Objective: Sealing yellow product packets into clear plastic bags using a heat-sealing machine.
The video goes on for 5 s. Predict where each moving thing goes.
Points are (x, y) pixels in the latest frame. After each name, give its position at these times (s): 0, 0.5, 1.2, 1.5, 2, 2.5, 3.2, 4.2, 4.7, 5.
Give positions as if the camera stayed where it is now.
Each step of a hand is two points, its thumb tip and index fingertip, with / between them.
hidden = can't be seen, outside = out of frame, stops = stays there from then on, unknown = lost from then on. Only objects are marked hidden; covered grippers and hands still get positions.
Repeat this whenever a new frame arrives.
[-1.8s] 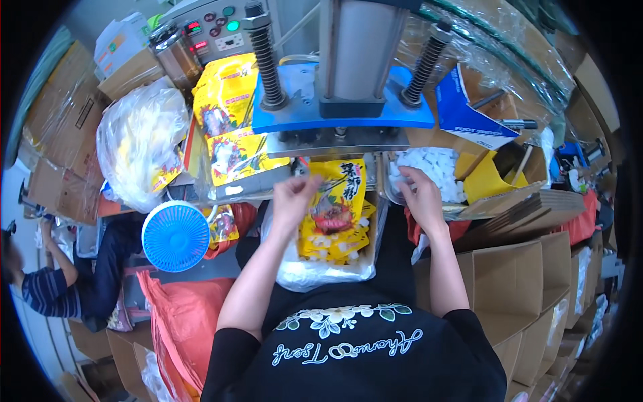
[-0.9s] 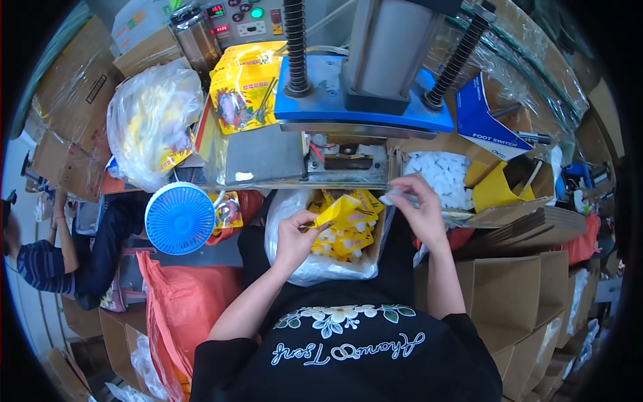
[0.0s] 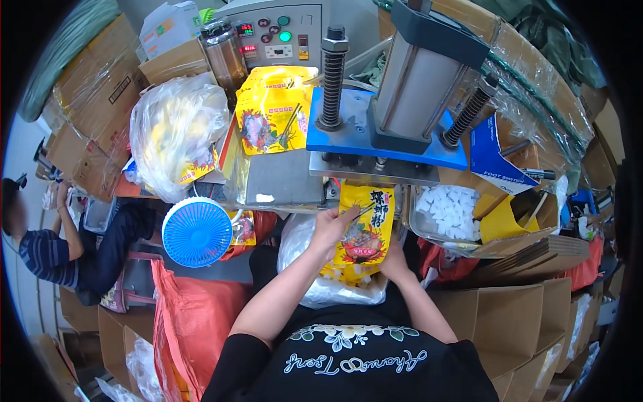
yellow printed pouch: (364, 223) (364, 226) (338, 271) (357, 248) (357, 248) (357, 248) hidden hidden hidden hidden
clear plastic bag of yellow pouches: (332, 263) (332, 263) (332, 263) (332, 263) (338, 262) (354, 265) (345, 262) (333, 263) stops
left hand: (356, 208)/(361, 212) (352, 215)/(358, 214) (323, 256)/(326, 253) (331, 251)/(318, 237) (287, 250)/(283, 248) (274, 239)/(284, 235) (250, 229)/(262, 223) (365, 268)/(366, 273) (343, 241)/(347, 252) (350, 260)/(353, 265)
right hand: (367, 255)/(370, 241) (344, 281)/(347, 267) (368, 286)/(367, 281) (384, 270)/(385, 263) (390, 239)/(391, 235) (432, 262)/(423, 255) (443, 275)/(439, 276) (366, 260)/(361, 253) (364, 255)/(363, 254) (350, 264)/(348, 256)

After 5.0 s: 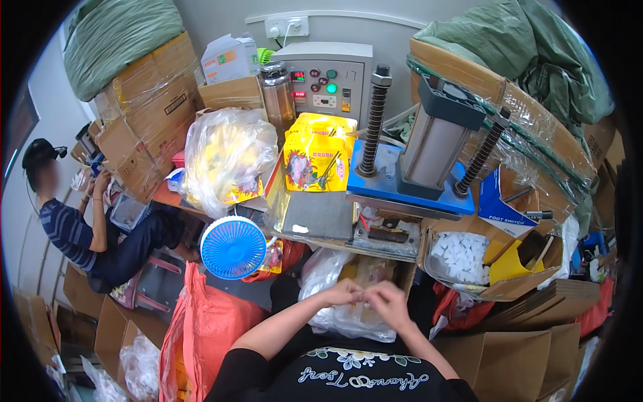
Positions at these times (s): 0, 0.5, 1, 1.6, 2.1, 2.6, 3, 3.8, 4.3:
clear plastic bag of yellow pouches: (350, 296) (351, 297) (349, 297) (348, 296) (344, 299) (344, 292) (346, 291) (372, 298) (361, 297)
left hand: (367, 295)/(369, 301) (374, 295)/(374, 292) (345, 278)/(349, 284) (372, 288)/(373, 289) (350, 291)/(352, 288) (350, 279)/(349, 278) (349, 299)/(341, 300) (366, 248)/(363, 245) (354, 233)/(354, 238)
right hand: (367, 297)/(366, 290) (375, 301)/(365, 288) (384, 286)/(383, 284) (379, 284)/(374, 275) (363, 290)/(364, 286) (350, 274)/(345, 270) (362, 287)/(362, 286) (361, 336)/(356, 339) (365, 323)/(354, 331)

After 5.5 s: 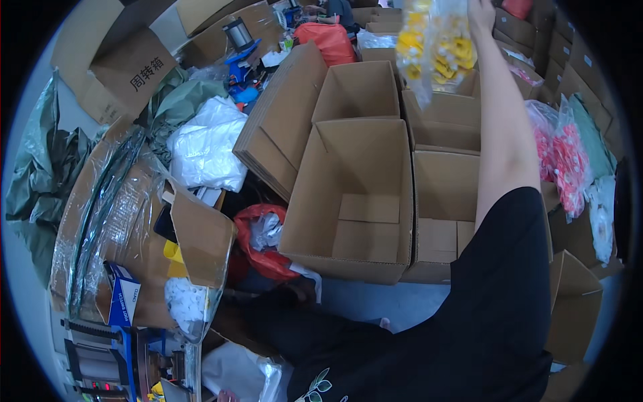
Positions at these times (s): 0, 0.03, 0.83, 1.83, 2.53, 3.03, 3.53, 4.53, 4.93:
clear plastic bag: (246, 375) (246, 375) (246, 375) (246, 375) (257, 390) (255, 391) (246, 390) (274, 372) (281, 354)
left hand: (223, 387)/(223, 387) (224, 387)/(224, 387) outside outside/(234, 401) outside outside outside (229, 399)/(228, 397) (219, 378)/(212, 371)
right hand: outside (467, 2)/(474, 0) (253, 355)/(247, 353) (234, 380)/(244, 385) (243, 387)/(246, 389) (243, 330)/(235, 322) (276, 365)/(269, 362) (241, 299)/(247, 293) (245, 273)/(246, 267)

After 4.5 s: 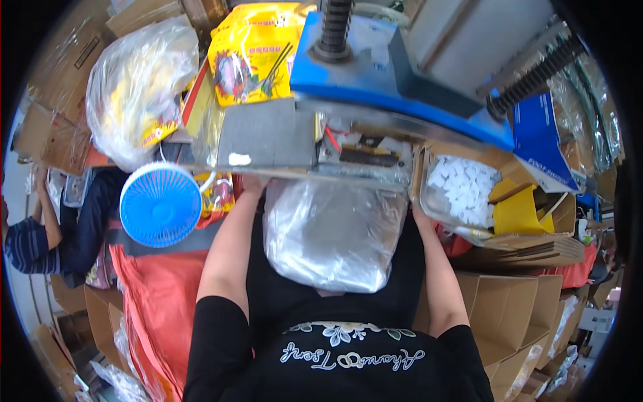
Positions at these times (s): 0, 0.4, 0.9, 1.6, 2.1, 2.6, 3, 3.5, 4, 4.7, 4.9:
clear plastic bag: (334, 233) (362, 250) (362, 247) (352, 243) (349, 232) (352, 240) stops
stack of yellow printed pouches: (256, 65) (256, 65) (256, 65) (256, 65) (256, 65) (306, 94) (295, 108) (302, 103) stops
yellow printed pouch: hidden hidden hidden hidden hidden hidden hidden (302, 135) (353, 185) (379, 208) (384, 200)
small white plastic spout: hidden hidden hidden hidden hidden hidden hidden hidden (452, 198) (394, 155) hidden
left hand: (285, 168)/(285, 161) (324, 165)/(328, 150) (325, 170)/(321, 157) (333, 183)/(322, 169) (288, 148)/(291, 144) (308, 78)/(305, 60) (297, 102)/(303, 81) (321, 168)/(316, 135) (343, 196)/(343, 188) (378, 196)/(378, 200) (382, 179)/(386, 185)
right hand: (425, 204)/(427, 208) (445, 204)/(449, 204) (437, 222)/(443, 219) (373, 227)/(373, 217) (351, 248)/(350, 242) (359, 261)/(356, 254) (355, 267)/(352, 254) (453, 201)/(453, 187) (449, 204)/(452, 192) (432, 193)/(438, 173) (461, 186)/(464, 175)

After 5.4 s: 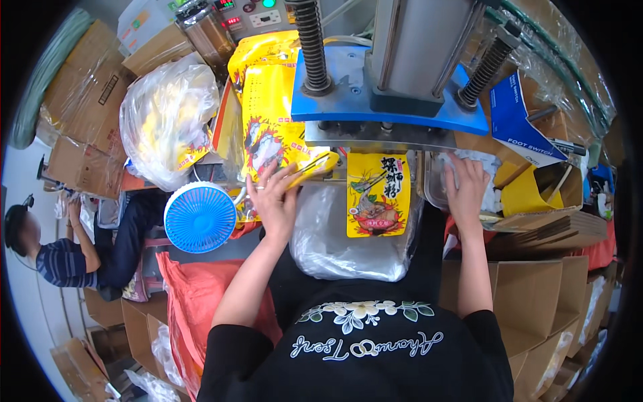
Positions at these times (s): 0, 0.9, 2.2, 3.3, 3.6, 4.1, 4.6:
yellow printed pouch: (286, 161) (376, 199) hidden hidden hidden hidden hidden
yellow printed pouch: hidden (284, 142) (371, 216) (373, 191) (360, 229) stops
yellow printed pouch: hidden hidden (285, 143) (285, 158) (286, 148) (281, 157) (280, 150)
small white plastic spout: hidden hidden (382, 193) (370, 219) (368, 223) hidden hidden
left hand: (298, 187)/(295, 174) (369, 175)/(371, 182) (358, 217)/(358, 216) (295, 186)/(291, 162) (297, 177)/(298, 159) (300, 192)/(300, 172) (302, 181)/(299, 162)
right hand: (445, 170)/(448, 157) (444, 176)/(449, 163) (387, 203)/(380, 186) (414, 198)/(415, 190) (373, 235)/(370, 235) (344, 229)/(345, 228) (350, 228)/(351, 225)

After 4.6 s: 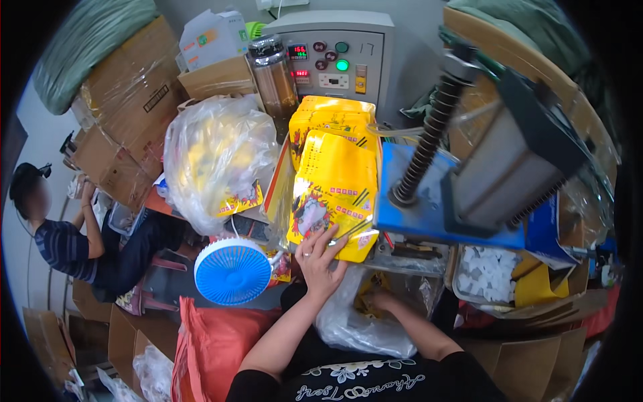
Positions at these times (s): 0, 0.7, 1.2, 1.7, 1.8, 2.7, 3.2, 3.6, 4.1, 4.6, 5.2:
yellow printed pouch: (333, 226) (403, 321) (410, 282) (414, 282) (414, 282) hidden hidden hidden hidden hidden hidden
yellow printed pouch: hidden (334, 211) (334, 211) (335, 224) (338, 239) (413, 285) (419, 286) (419, 286) hidden hidden hidden
yellow printed pouch: hidden hidden hidden hidden hidden (332, 212) (335, 236) (383, 288) (413, 296) (417, 288) (417, 288)
yellow printed pouch: hidden hidden hidden hidden hidden hidden hidden (331, 215) (331, 215) (333, 215) (391, 307)
small white plastic spout: hidden (425, 311) (417, 231) hidden hidden hidden hidden hidden hidden hidden hidden
small white plastic spout: hidden hidden hidden hidden hidden hidden (471, 275) (438, 292) (421, 244) (420, 252) (417, 261)
left hand: (343, 257)/(345, 239) (387, 315)/(387, 309) (400, 259)/(402, 262) (348, 254)/(342, 233) (334, 261)/(335, 254) (399, 260)/(400, 262) (340, 261)/(338, 238) (368, 296)/(367, 291) (401, 273)/(401, 276) (353, 247)/(345, 222) (375, 306)/(374, 301)
right hand: (368, 298)/(370, 295) (428, 311)/(428, 301) (465, 273)/(468, 262) (471, 272)/(473, 263) (470, 273)/(474, 264) (480, 280)/(486, 270) (470, 276)/(473, 266) (440, 291)/(441, 281) (463, 263)/(468, 248) (465, 258)/(470, 247) (419, 307)/(419, 298)

